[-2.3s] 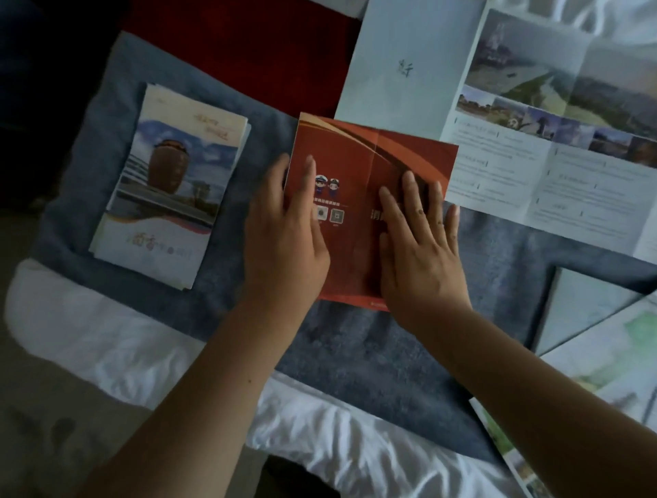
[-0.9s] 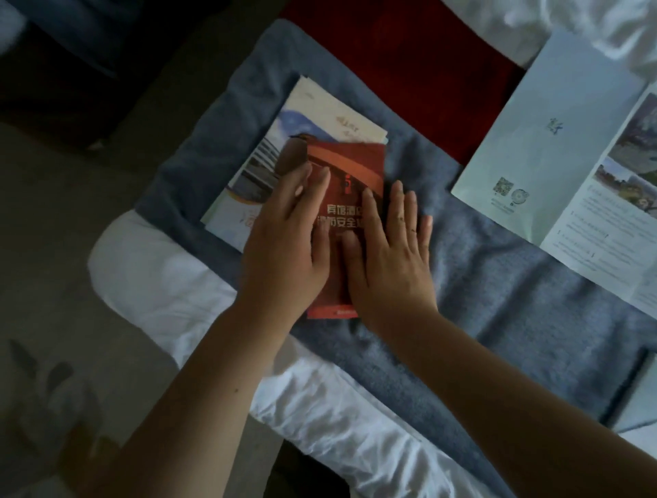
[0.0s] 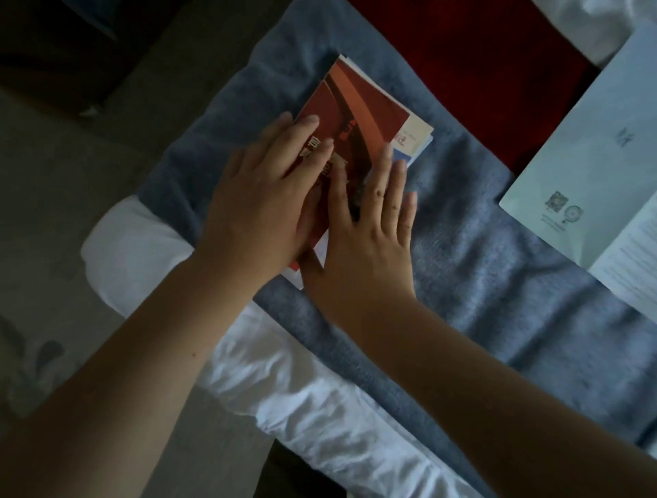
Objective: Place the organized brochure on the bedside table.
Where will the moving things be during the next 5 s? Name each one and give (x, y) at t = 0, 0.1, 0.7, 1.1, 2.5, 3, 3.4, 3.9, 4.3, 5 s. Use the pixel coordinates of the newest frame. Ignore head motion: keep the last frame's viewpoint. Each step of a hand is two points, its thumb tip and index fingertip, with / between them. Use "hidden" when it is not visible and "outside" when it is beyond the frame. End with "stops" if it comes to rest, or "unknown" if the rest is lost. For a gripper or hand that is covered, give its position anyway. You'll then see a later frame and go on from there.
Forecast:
red brochure: (334, 164) (328, 164) (329, 165) (327, 166) hidden hidden hidden hidden (321, 184) (321, 184)
left hand: (318, 182)/(316, 140) (318, 196)/(306, 143) (327, 215)/(313, 170) (312, 230)/(335, 187) outside outside outside outside (575, 345)/(584, 284) outside
right hand: (296, 235)/(345, 154) (305, 226)/(345, 142) (325, 178)/(322, 175) (401, 299)/(421, 227) outside outside outside outside (607, 458)/(626, 411) (651, 476)/outside

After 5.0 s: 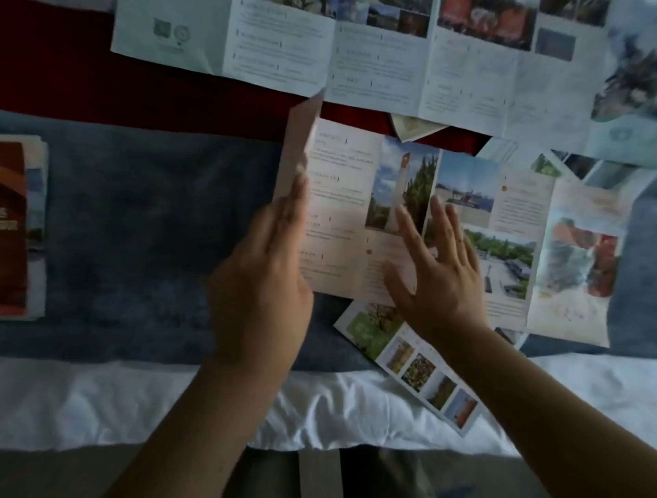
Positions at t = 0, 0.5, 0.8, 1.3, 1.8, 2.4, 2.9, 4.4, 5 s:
pink brochure with red gate cover: (436, 226) (465, 239) (469, 238) (436, 228) (286, 219) (314, 226) (394, 235) (244, 234) (145, 226)
left hand: (287, 251)/(288, 175) (377, 258)/(373, 227) (410, 282)/(362, 222) (372, 265)/(324, 205) (192, 249)/(115, 198) (248, 255)/(191, 198) (367, 256)/(322, 191) (213, 255)/(194, 194) (111, 237)/(130, 215)
right hand: (387, 267)/(404, 207) (414, 271)/(432, 224) (419, 267)/(435, 222) (425, 237)/(448, 192) (293, 232)/(291, 179) (345, 235)/(348, 186) (433, 254)/(458, 206) (240, 252)/(244, 200) (139, 256)/(137, 198)

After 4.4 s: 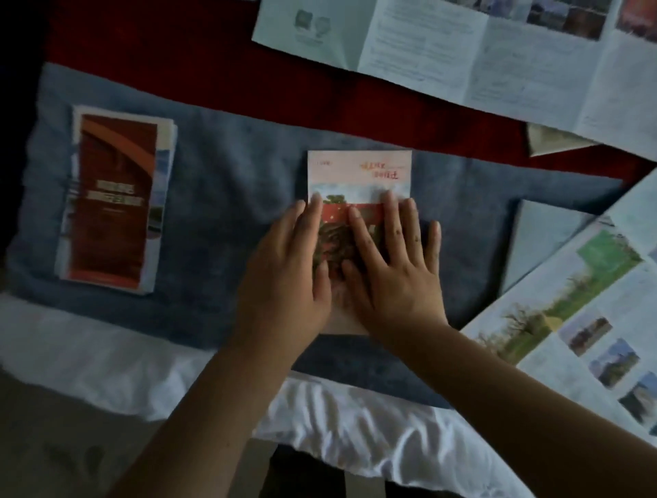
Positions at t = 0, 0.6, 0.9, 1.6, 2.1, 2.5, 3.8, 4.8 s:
pink brochure with red gate cover: (357, 242) (227, 222) (73, 196) (85, 201) (110, 194) (143, 210) stops
pale blue brochure with horse statue cover: (544, 56) (544, 56) (544, 56) (544, 56) (544, 56) (544, 56) (510, 154) (487, 248)
left hand: (322, 259)/(316, 195) (232, 228)/(246, 207) (88, 210)/(109, 182) (130, 218)/(124, 176) (142, 233)/(132, 189) (252, 217)/(239, 180) (464, 253)/(461, 204) (471, 341)/(504, 303)
right hand: (349, 260)/(360, 206) (247, 248)/(255, 191) (147, 237)/(127, 179) (136, 235)/(140, 176) (145, 229)/(144, 174) (277, 250)/(274, 202) (503, 290)/(527, 239) (550, 299)/(565, 238)

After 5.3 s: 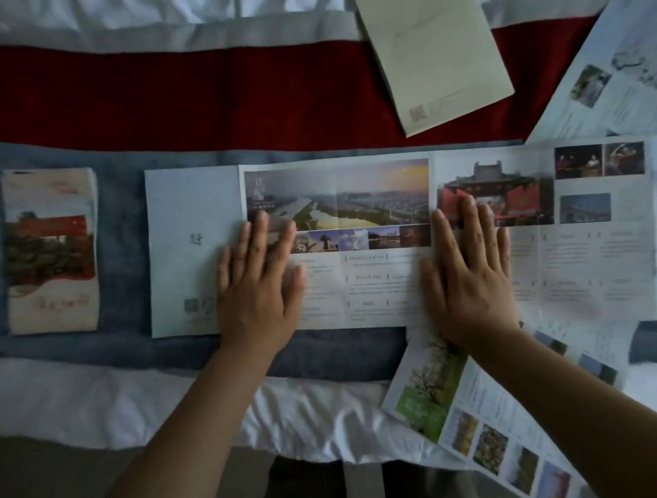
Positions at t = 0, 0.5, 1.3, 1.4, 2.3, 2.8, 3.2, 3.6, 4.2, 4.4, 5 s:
pale blue brochure with horse statue cover: (431, 241) (430, 238) (562, 227) (562, 226) (388, 219) (394, 212) (394, 210) (389, 210) (414, 211) (426, 214) (482, 240)
left hand: (297, 267)/(284, 224) (245, 247)/(201, 206) (467, 262)/(422, 208) (463, 263)/(421, 208) (288, 248)/(246, 191) (304, 224)/(240, 174) (291, 206)/(223, 173) (304, 214)/(234, 171) (317, 213)/(259, 157) (328, 216)/(275, 157) (508, 244)/(466, 177)
right hand: (429, 261)/(446, 209) (429, 259)/(446, 208) (513, 256)/(539, 206) (538, 256)/(565, 208) (424, 248)/(443, 194) (416, 241)/(434, 188) (393, 216)/(406, 166) (394, 196)/(397, 146) (403, 194)/(401, 152) (463, 223)/(489, 173) (501, 248)/(513, 199)

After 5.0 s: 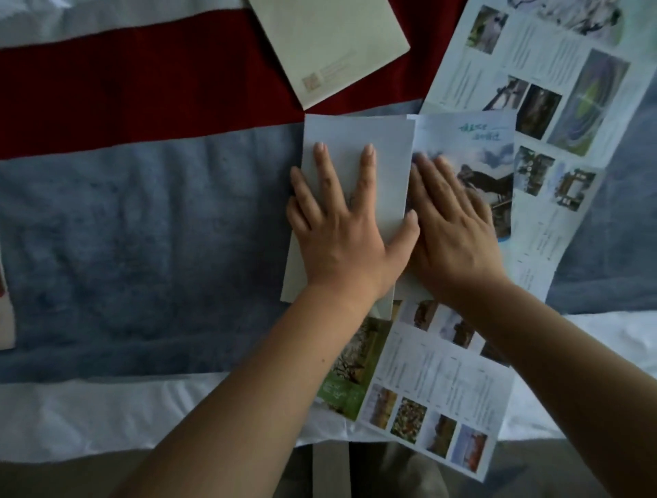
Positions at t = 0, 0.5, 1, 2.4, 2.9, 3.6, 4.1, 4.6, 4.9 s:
pale blue brochure with horse statue cover: (402, 211) (434, 205) (357, 213) outside outside outside outside outside outside
left hand: (413, 212)/(363, 145) (425, 209)/(386, 154) (395, 210)/(337, 148) outside outside outside outside (205, 143)/(195, 107) (314, 92)/(296, 47)
right hand: (409, 216)/(420, 163) (462, 209)/(479, 162) (387, 213)/(389, 164) (45, 272)/(32, 218) outside outside (17, 254)/outside (231, 154)/(224, 104) (345, 117)/(359, 60)

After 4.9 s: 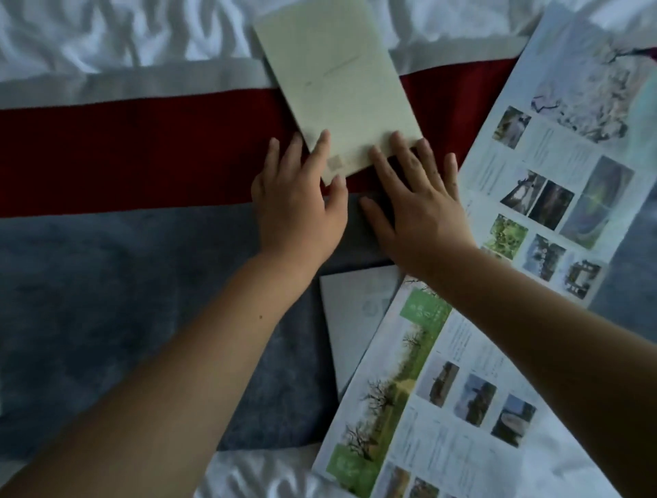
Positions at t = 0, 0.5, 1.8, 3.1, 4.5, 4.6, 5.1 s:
brochure with blossom cover: (518, 257) (535, 276) (431, 289) (371, 272) (357, 268) (358, 268) (342, 269)
left hand: (336, 174)/(321, 131) (392, 222)/(378, 175) (287, 221)/(241, 162) (223, 304)/(195, 230) (256, 305)/(211, 241) (257, 300)/(216, 241) (239, 293)/(196, 237)
right hand: (365, 198)/(378, 145) (427, 235)/(433, 190) (414, 254)/(427, 205) (356, 281)/(368, 225) (356, 281)/(370, 226) (360, 281)/(372, 226) (439, 269)/(456, 219)

